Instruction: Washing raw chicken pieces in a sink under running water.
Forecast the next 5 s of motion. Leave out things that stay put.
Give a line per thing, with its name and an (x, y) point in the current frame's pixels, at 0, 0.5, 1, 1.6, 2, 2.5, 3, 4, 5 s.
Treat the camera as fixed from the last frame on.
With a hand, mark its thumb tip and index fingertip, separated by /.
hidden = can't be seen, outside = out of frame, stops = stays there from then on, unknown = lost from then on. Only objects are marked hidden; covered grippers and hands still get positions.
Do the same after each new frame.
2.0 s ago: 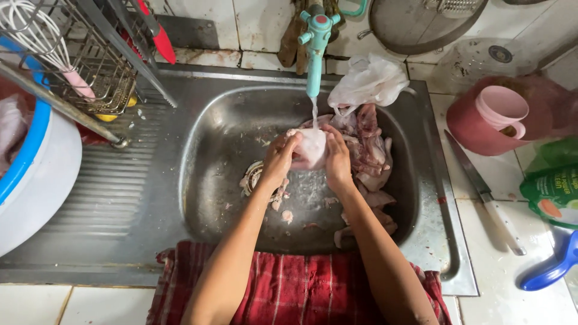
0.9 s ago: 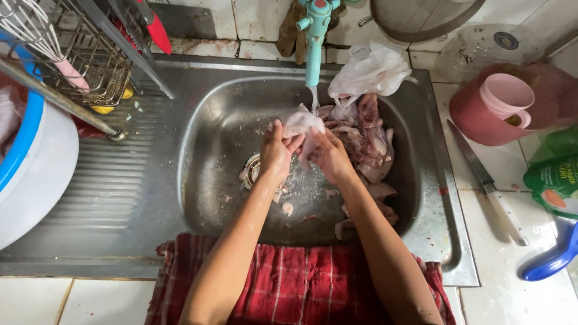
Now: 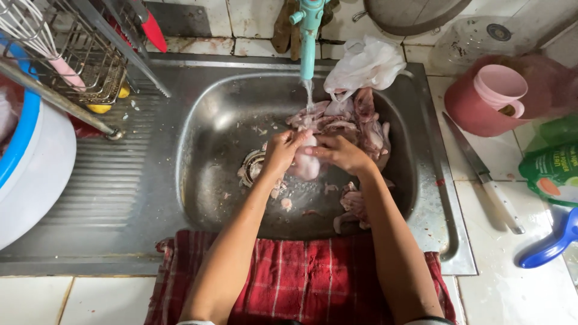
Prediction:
raw chicken leg piece with pale skin: (306, 158) (303, 152) (314, 152) (314, 147) (314, 152) (312, 149) (314, 150) (314, 149) (303, 135)
left hand: (308, 135)/(302, 148) (296, 122)/(299, 130) (301, 143)/(308, 139) (303, 148)/(304, 144) (305, 151)/(306, 147) (304, 150)/(304, 148) (307, 151)/(307, 147) (315, 137)/(313, 131) (303, 127)/(302, 129)
right hand: (309, 156)/(308, 152) (308, 144)/(308, 145) (308, 158)/(317, 147) (310, 157)/(318, 145) (313, 162)/(318, 149) (313, 161)/(316, 144) (317, 160)/(318, 144) (317, 144)/(318, 141) (307, 150)/(298, 142)

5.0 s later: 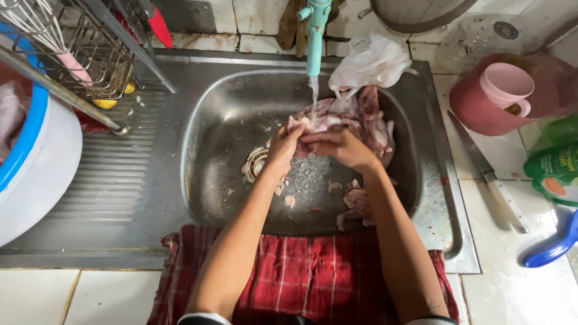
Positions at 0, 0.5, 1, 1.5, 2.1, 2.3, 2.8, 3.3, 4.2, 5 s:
raw chicken leg piece with pale skin: (309, 134) (315, 138) (275, 120) (297, 127) (313, 135) (318, 135) (324, 135) (311, 165) (305, 172) (318, 161)
left hand: (310, 126)/(308, 128) (306, 111)/(315, 124) (247, 100)/(266, 109) (276, 106)/(289, 119) (281, 100)/(316, 120) (282, 108)/(319, 120) (315, 133)/(313, 133) (313, 139)/(313, 151) (306, 150)/(305, 145) (317, 146)/(322, 145)
right hand: (314, 149)/(305, 141) (356, 107)/(357, 99) (338, 111)/(294, 122) (309, 127)/(306, 136) (329, 125)/(330, 133) (336, 119)/(337, 128) (350, 120)/(349, 126) (313, 149)/(314, 116) (318, 146)/(317, 139) (344, 137)/(351, 129)

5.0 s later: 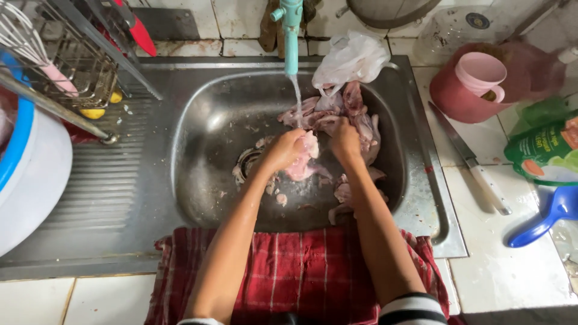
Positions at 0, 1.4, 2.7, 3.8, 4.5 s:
raw pink chicken piece with loose skin: (346, 192) (346, 192) (344, 199) (289, 118) (293, 117)
left hand: (301, 142)/(306, 141) (16, 118)/(10, 117) (297, 121)/(300, 121) (288, 125)/(285, 112) (297, 131)/(287, 115)
right hand: (329, 132)/(336, 124) (297, 205)/(292, 197) (354, 187)/(347, 191) (294, 130)/(299, 121) (307, 122)/(310, 121)

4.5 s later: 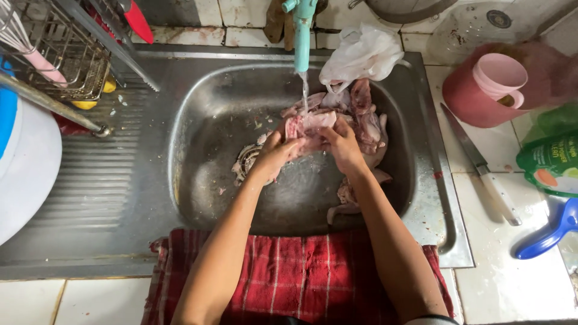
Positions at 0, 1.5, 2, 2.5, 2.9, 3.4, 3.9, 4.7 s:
raw pink chicken piece with loose skin: (310, 129) (295, 119) (296, 123) (284, 114) (299, 125) (295, 119) (292, 118) (292, 126)
left hand: (309, 136)/(297, 117) (300, 136)/(292, 129) (301, 127)/(288, 124) (293, 124)/(279, 114) (300, 131)/(291, 109) (300, 126)/(293, 117) (299, 134)/(295, 116) (294, 127)/(284, 102)
right hand: (318, 126)/(322, 124) (315, 136)/(309, 125) (339, 120)/(334, 119) (356, 127)/(348, 116) (304, 141)/(305, 135) (319, 126)/(315, 130) (330, 114)/(312, 129) (301, 134)/(302, 113)

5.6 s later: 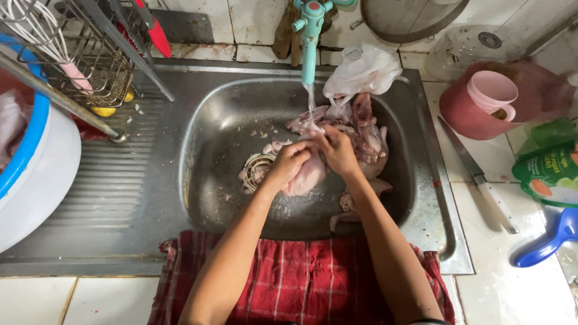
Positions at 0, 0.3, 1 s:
raw pink chicken piece with loose skin: (305, 168) (310, 164) (307, 138)
left hand: (313, 154)/(318, 144) (308, 151)/(309, 141) (309, 128)/(305, 148)
right hand: (311, 134)/(312, 128) (318, 124)/(326, 144) (346, 112)/(333, 111)

